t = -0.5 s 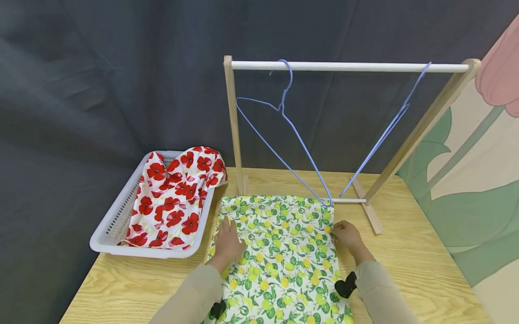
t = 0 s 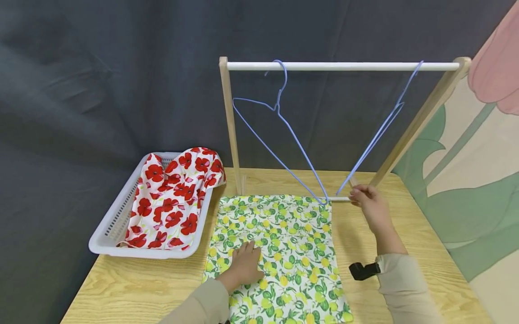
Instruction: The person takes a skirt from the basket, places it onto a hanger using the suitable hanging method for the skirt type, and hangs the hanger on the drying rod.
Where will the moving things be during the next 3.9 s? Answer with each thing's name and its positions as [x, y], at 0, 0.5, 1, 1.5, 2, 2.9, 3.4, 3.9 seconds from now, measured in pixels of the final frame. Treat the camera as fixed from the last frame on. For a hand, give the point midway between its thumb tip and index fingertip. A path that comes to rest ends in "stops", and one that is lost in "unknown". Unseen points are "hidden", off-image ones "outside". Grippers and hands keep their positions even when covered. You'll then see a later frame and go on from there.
green and yellow lemon-print skirt: [275, 261] [275, 261] [275, 261] [275, 261] [275, 261] [274, 255] stops
blue wire hanger: [380, 131] [380, 131] [378, 132] [378, 135] [376, 132] [382, 140] [381, 145] [391, 164]
left hand: [269, 261] [296, 288] [315, 303] [317, 304] [315, 295] [312, 281] [311, 276] [309, 273]
right hand: [360, 189] [371, 150] [370, 140] [373, 137] [373, 136] [390, 138] [393, 145] [403, 175]

